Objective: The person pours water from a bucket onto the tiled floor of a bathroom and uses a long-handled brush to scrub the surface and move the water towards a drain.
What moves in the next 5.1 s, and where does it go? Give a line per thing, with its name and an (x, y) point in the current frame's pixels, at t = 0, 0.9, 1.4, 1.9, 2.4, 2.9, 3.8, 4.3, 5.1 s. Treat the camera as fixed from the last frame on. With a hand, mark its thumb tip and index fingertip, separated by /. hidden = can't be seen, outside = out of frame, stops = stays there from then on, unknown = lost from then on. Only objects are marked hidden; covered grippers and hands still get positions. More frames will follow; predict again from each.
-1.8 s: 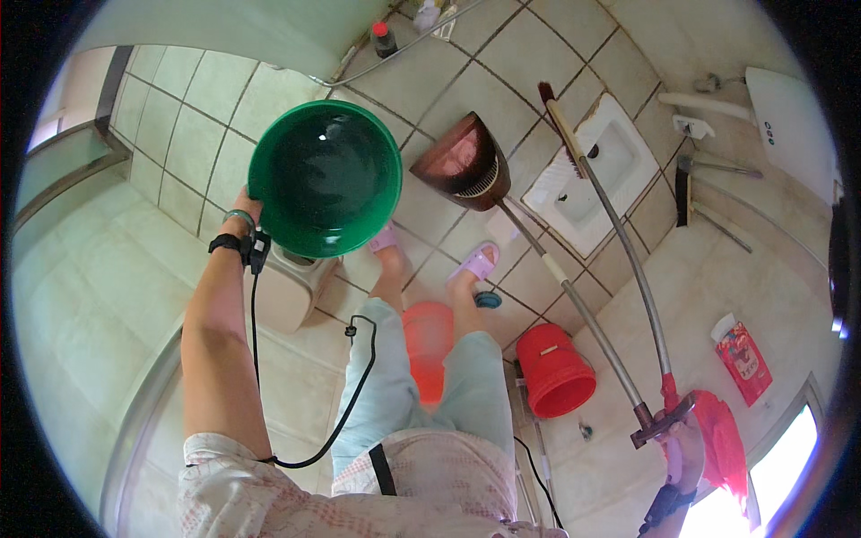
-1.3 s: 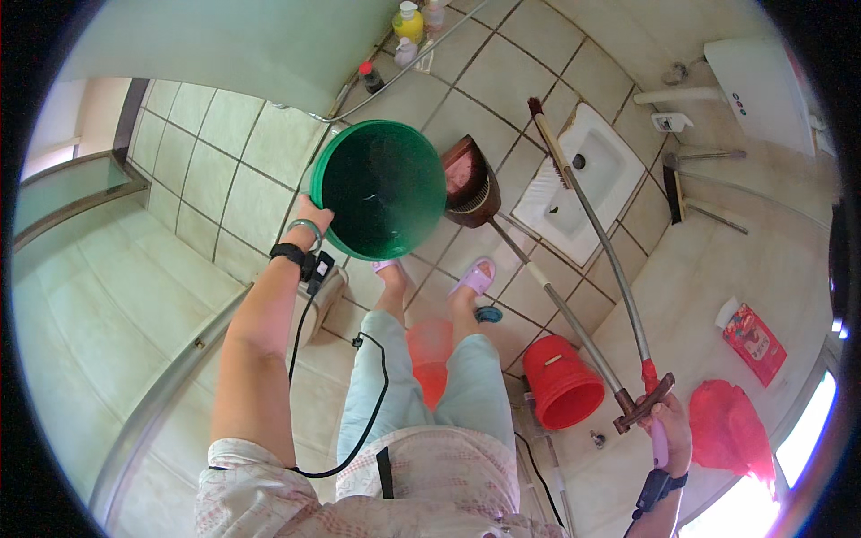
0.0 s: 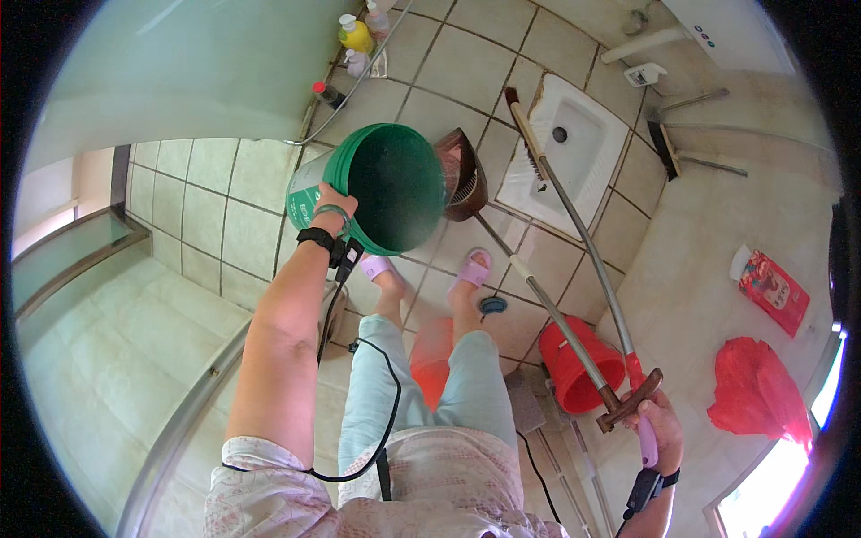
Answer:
green plastic bucket: (373, 190) (329, 201) (325, 198) (336, 170) (361, 141) (378, 130) stops
brown long-handled dustpan: (463, 176) (449, 170) (451, 167) (462, 161) (472, 160) (506, 159) (575, 210) (590, 230) (626, 250)
long-handled scrub brush with pink grip: (527, 136) (529, 164) (541, 160) (540, 168) (559, 161) (557, 180) (622, 223) (629, 220) (631, 230)
left hand: (343, 198)/(324, 185) (270, 221)/(264, 206) (266, 190)/(268, 174) (305, 115)/(318, 102) (356, 92)/(372, 73) (547, 399)/(571, 360) (535, 428)/(538, 410) (506, 426)/(513, 416) (500, 376)/(519, 371)
right hand: (647, 397)/(638, 384) (640, 406)/(630, 391) (641, 412)/(627, 398) (632, 419)/(617, 406) (614, 431)/(599, 423) (595, 438)/(580, 429) (599, 426)/(589, 418) (613, 422)/(617, 399) (634, 418)/(642, 394)

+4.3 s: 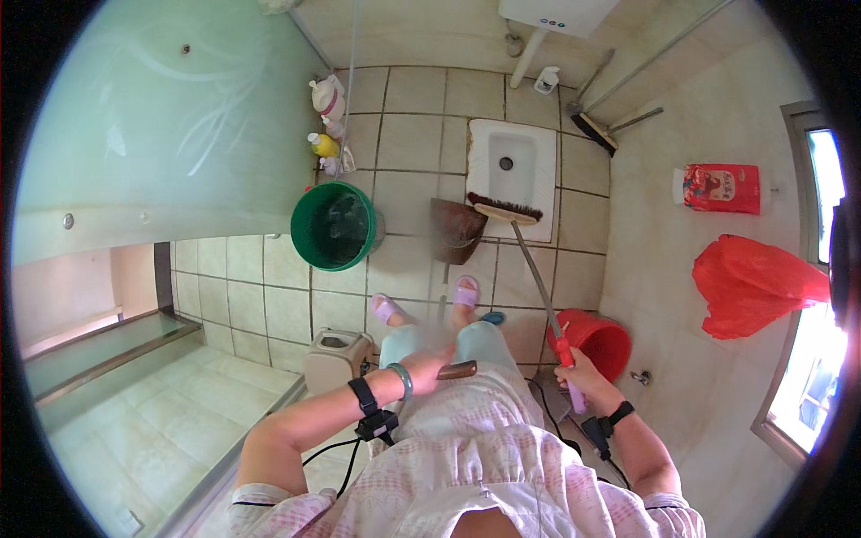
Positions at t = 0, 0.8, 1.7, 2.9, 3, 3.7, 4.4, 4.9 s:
brown long-handled dustpan: (456, 230) (475, 231) (491, 215) (493, 207) stops
long-handled scrub brush with pink grip: (506, 211) (518, 216) (523, 211) (493, 197) (491, 198) (496, 198) (564, 153) (522, 186)
left hand: (442, 373)/(448, 367) (405, 325)/(421, 323) (419, 222)/(423, 219) (437, 218)/(438, 216) (436, 218)/(437, 216) (431, 212)/(432, 212) (414, 214)/(418, 213) (411, 217)/(414, 215)
right hand: (558, 369)/(563, 351) (592, 366)/(596, 343) (590, 362)/(598, 340) (548, 321)/(550, 302) (552, 323)/(554, 303) (569, 320)/(568, 301) (567, 303)/(567, 290) (492, 260)/(486, 262)

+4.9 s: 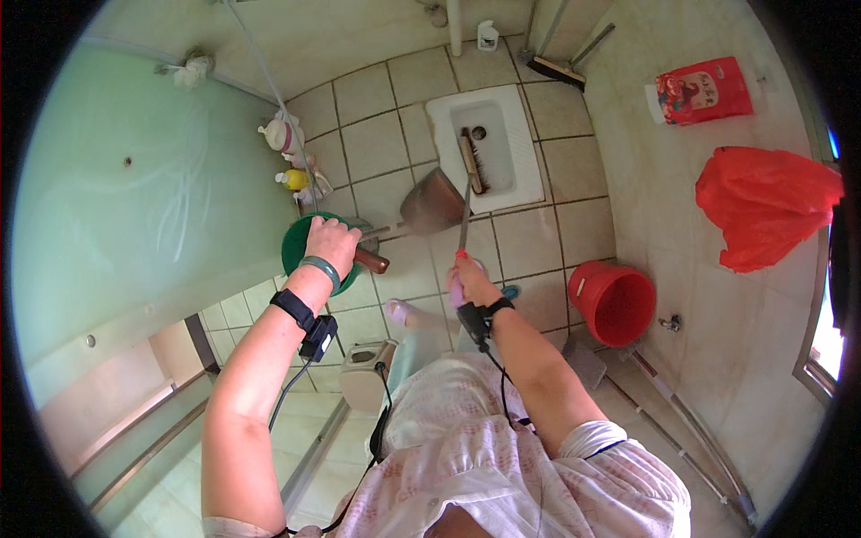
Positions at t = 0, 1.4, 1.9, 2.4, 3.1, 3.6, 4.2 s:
brown long-handled dustpan: (433, 203) (426, 207) (429, 210) (411, 216) (419, 205) (416, 205) (405, 210)
long-handled scrub brush with pink grip: (472, 161) (527, 95) (456, 165) (451, 147) (512, 167) (400, 89) (474, 132)
right hand: (464, 248)/(460, 250) (483, 235)/(483, 226) (479, 296)/(479, 288) (530, 286)/(534, 278) (600, 248)/(602, 251) (573, 237)/(574, 230) (596, 245)/(596, 249)

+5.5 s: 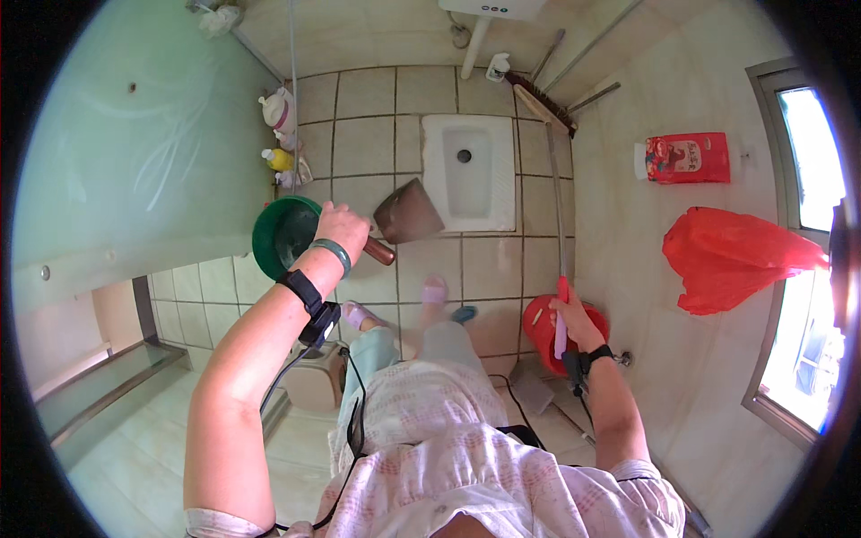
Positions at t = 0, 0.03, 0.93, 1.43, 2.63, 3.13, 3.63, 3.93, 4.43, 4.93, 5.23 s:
long-handled scrub brush with pink grip: (541, 105) (535, 103) (456, 210) (441, 188) (427, 188) (444, 198) (429, 196) (426, 184) (433, 198) (475, 202) (470, 226)
right hand: (564, 298)/(567, 288) (556, 291)/(559, 281) (540, 342)/(545, 326) (513, 312)/(514, 296) (488, 299)/(489, 286) (503, 292)/(502, 280) (526, 286)/(521, 270) (523, 277)/(517, 261) (550, 271)/(541, 259) (566, 315)/(564, 299) (510, 339)/(514, 325)

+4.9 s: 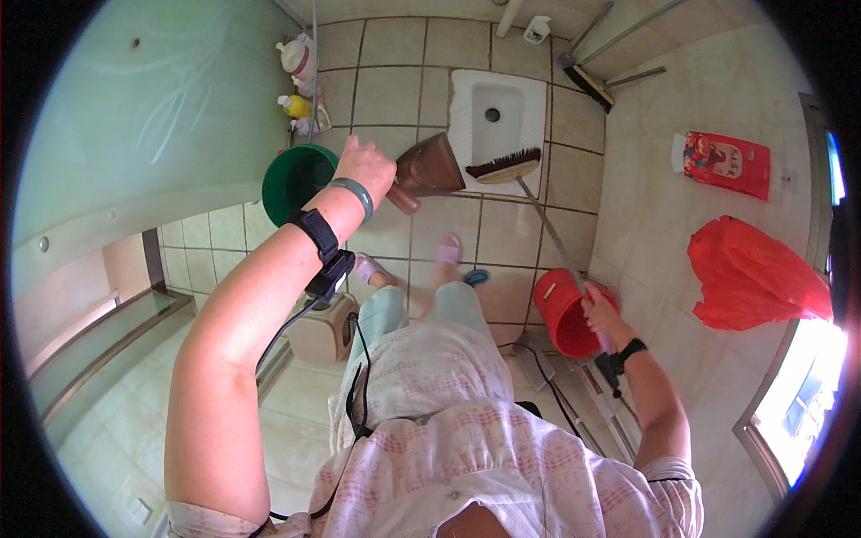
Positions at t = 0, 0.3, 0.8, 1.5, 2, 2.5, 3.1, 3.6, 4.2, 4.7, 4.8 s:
brown long-handled dustpan: (430, 167) (437, 166) (437, 174) (427, 172) (441, 161) (442, 166) (444, 172) (454, 177) (443, 179) stops
long-handled scrub brush with pink grip: (506, 167) (497, 191) (475, 199) (494, 151) (492, 174) (495, 177) (500, 164) (504, 166) (490, 172) (489, 172) (485, 183)
left hand: (380, 172)/(377, 175) (385, 179)/(386, 178) (383, 188)/(383, 188) (367, 189)/(367, 190) (375, 174)/(375, 176) unknown
right hand: (583, 300)/(584, 283) (523, 315)/(528, 301) (482, 306)/(480, 301) (492, 293)/(489, 297) (469, 284)/(464, 292) (472, 284)/(469, 295) (486, 281)/(482, 289) (493, 284)/(491, 289) (493, 291)/(486, 299) (493, 299)/(490, 305) (489, 309)/(488, 318)

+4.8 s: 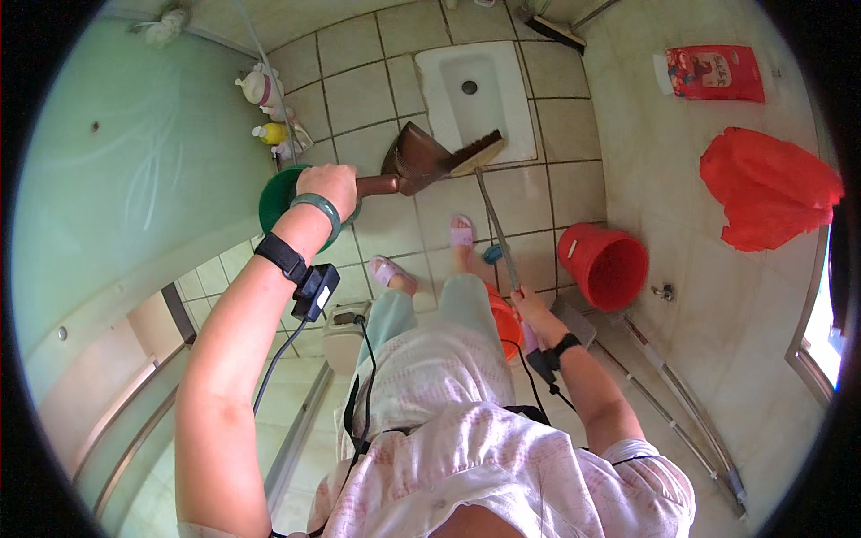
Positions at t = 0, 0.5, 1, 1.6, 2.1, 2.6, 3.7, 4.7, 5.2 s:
brown long-handled dustpan: (417, 159) (418, 157) (416, 154) (425, 157) (393, 168) (366, 133) (600, 138) (503, 156) (499, 157)
long-handled scrub brush with pink grip: (475, 155) (477, 152) (471, 161) (486, 139) (474, 148) (479, 160) (274, 185) (366, 201) (373, 162)
left hand: (345, 186)/(348, 182) (346, 184)/(348, 183) (345, 185)/(349, 185) (347, 190)/(350, 189) (354, 316)/(356, 305) (329, 381)/(328, 379) (292, 523)/(295, 524) (392, 327)/(380, 282) (368, 273)/(372, 258)
right hand: (512, 283)/(513, 293) (507, 284)/(506, 289) (505, 284)/(502, 292) (509, 250)/(511, 262) (520, 258)/(518, 267) (527, 256)/(527, 273) (415, 293)/(416, 308) (413, 262)/(416, 276) (416, 257)/(401, 284)

